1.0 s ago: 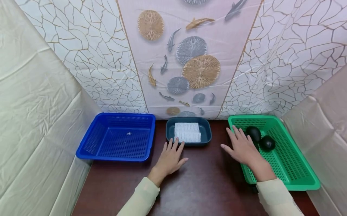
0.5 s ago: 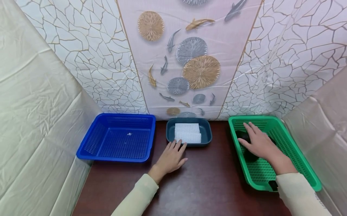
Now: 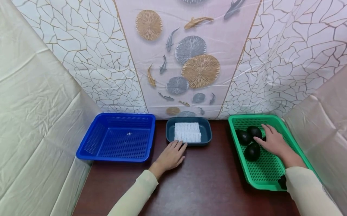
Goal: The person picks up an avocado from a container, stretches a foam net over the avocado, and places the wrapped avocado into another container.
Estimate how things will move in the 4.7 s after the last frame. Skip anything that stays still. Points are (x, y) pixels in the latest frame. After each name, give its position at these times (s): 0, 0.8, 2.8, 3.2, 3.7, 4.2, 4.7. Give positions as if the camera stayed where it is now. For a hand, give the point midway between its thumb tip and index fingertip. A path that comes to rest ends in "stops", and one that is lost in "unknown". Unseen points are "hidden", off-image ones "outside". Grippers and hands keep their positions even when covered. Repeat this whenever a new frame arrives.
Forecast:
left hand: (189, 149) (186, 144) (186, 143) (184, 142) stops
right hand: (260, 129) (268, 134) unknown

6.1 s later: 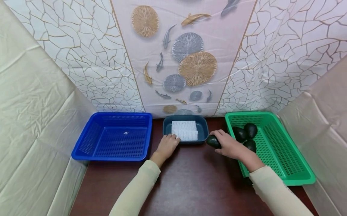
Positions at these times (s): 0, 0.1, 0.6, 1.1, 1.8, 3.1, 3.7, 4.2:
dark avocado: (214, 142) (211, 144) (206, 155) (206, 159) (205, 160) (205, 160) (207, 160) (207, 160)
right hand: (215, 142) (213, 144) (209, 154) (210, 158) (209, 159) (206, 158) (206, 151) (203, 142)

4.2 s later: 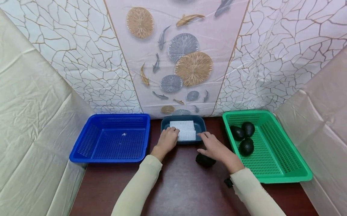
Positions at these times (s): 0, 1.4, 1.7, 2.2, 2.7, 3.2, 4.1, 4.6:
white foam net sleeve: (185, 136) (186, 133) (187, 130) (189, 129) (191, 131) (192, 134) (194, 141) (192, 141)
left hand: (181, 134) (181, 129) (182, 127) (183, 127) (185, 128) (189, 129) (197, 131) (192, 128)
right hand: (200, 141) (201, 129) (202, 127) (203, 126) (203, 127) (202, 130) (202, 137) (204, 143)

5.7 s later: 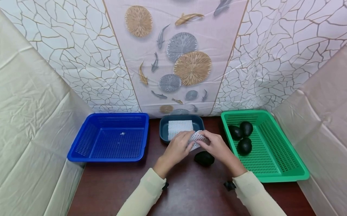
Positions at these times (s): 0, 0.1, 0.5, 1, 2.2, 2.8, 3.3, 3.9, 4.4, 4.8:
dark avocado: (204, 158) (204, 158) (204, 158) (204, 158) (204, 158) (204, 158) (204, 158) (202, 158) (203, 158) (206, 150)
white foam net sleeve: (195, 140) (195, 139) (194, 142) (191, 142) (192, 140) (190, 137) (189, 137) stops
left hand: (198, 136) (197, 136) (194, 133) (190, 132) (196, 139) (192, 138) (190, 138) stops
right hand: (200, 138) (201, 138) (203, 141) (204, 145) (202, 140) (206, 145) (206, 152) (205, 156) (206, 156) (208, 148)

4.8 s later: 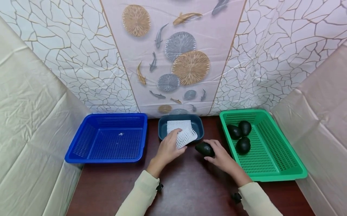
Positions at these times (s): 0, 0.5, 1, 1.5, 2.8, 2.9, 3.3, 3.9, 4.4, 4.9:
dark avocado: (205, 149) (209, 139) (207, 135) (203, 138) (198, 142) (198, 142) (195, 144) stops
white foam net sleeve: (186, 137) (185, 136) (185, 138) (188, 140) (190, 142) (191, 142) (191, 144) (193, 144) stops
left hand: (187, 138) (186, 138) (187, 139) (188, 140) (192, 142) stops
right hand: (207, 148) (212, 138) (210, 134) (206, 137) (203, 141) (202, 141) (201, 142) (200, 142) (204, 140) (200, 142)

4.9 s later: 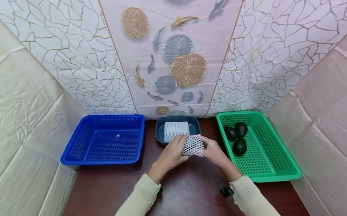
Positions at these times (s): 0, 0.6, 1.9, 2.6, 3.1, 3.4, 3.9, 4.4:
dark avocado: (192, 145) (190, 147) (145, 123) (133, 123) (126, 125) (118, 126) (106, 128) (100, 130)
white foam net sleeve: (192, 145) (191, 147) (147, 121) (134, 123) (127, 125) (119, 126) (107, 128) (101, 130)
left hand: (192, 144) (192, 144) (150, 123) (136, 122) (129, 125) (121, 127) (109, 130) (102, 131)
right hand: (198, 144) (194, 145) (169, 150) (149, 157) (143, 161) (142, 163) stops

